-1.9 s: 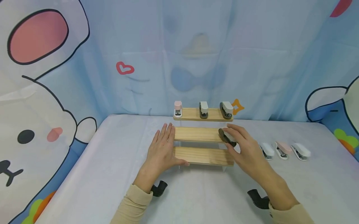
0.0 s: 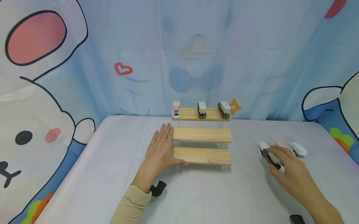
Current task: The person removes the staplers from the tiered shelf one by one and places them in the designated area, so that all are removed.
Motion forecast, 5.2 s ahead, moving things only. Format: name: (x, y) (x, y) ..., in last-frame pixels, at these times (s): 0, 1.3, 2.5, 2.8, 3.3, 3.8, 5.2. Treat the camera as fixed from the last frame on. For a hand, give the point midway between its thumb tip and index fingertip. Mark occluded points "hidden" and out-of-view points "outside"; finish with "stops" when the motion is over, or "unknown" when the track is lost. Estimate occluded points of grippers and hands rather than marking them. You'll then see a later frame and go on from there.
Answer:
grey and cream stapler: (272, 159) (271, 169) stops
right hand: (275, 156) (275, 168) (263, 135) (256, 128) (244, 118) (231, 110) (227, 110)

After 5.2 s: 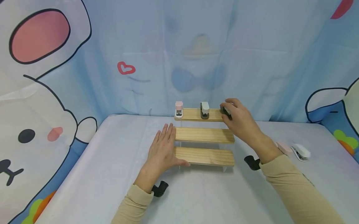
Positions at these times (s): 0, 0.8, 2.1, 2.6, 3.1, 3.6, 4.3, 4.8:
grey and cream stapler: (227, 112) (233, 114) (251, 121) (259, 126) (270, 134) (279, 141) (289, 150) (297, 156)
right hand: (230, 111) (236, 112) (253, 120) (261, 126) (270, 133) (280, 139) (289, 146) (296, 152)

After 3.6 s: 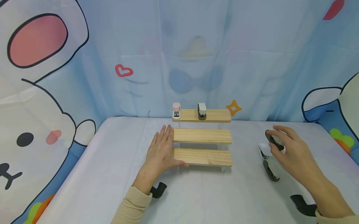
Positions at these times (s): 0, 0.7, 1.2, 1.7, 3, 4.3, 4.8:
grey and cream stapler: (275, 141) (286, 149) (294, 155) (294, 159) (291, 167) stops
right hand: (276, 139) (286, 146) (293, 151) (294, 157) (291, 165) (285, 148) (272, 137)

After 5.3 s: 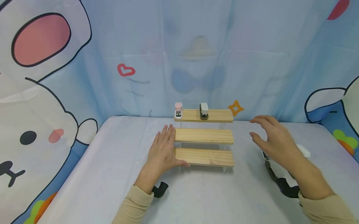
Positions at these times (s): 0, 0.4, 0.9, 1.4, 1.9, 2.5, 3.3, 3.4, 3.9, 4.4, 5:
grey and cream stapler: (204, 111) (204, 111) (204, 111) (204, 111) (204, 112) (204, 113) (211, 112) (213, 112) (222, 114) (232, 117) (247, 123)
right hand: (259, 128) (244, 122) (228, 116) (219, 113) (209, 112) (209, 113) (216, 112) (217, 113) (226, 114) (236, 118) (251, 123)

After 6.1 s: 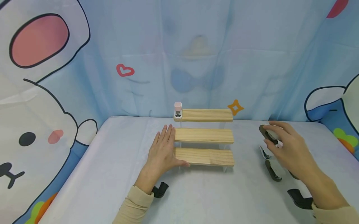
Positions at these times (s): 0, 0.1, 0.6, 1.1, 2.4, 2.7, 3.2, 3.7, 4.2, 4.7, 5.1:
grey and cream stapler: (269, 135) (272, 136) (286, 139) (299, 144) (315, 162) (315, 165) (314, 169) stops
right hand: (272, 135) (274, 136) (287, 138) (300, 142) (317, 161) (316, 164) (318, 165) (316, 161) (304, 148) (286, 138) (271, 132)

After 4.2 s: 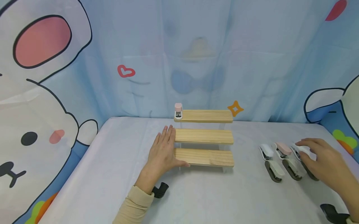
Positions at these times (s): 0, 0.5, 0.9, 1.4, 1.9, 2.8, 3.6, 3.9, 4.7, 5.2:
right hand: (304, 149) (285, 139) (271, 133) (253, 128) (236, 123) (208, 116) (189, 109) (183, 112) (187, 112) (190, 113)

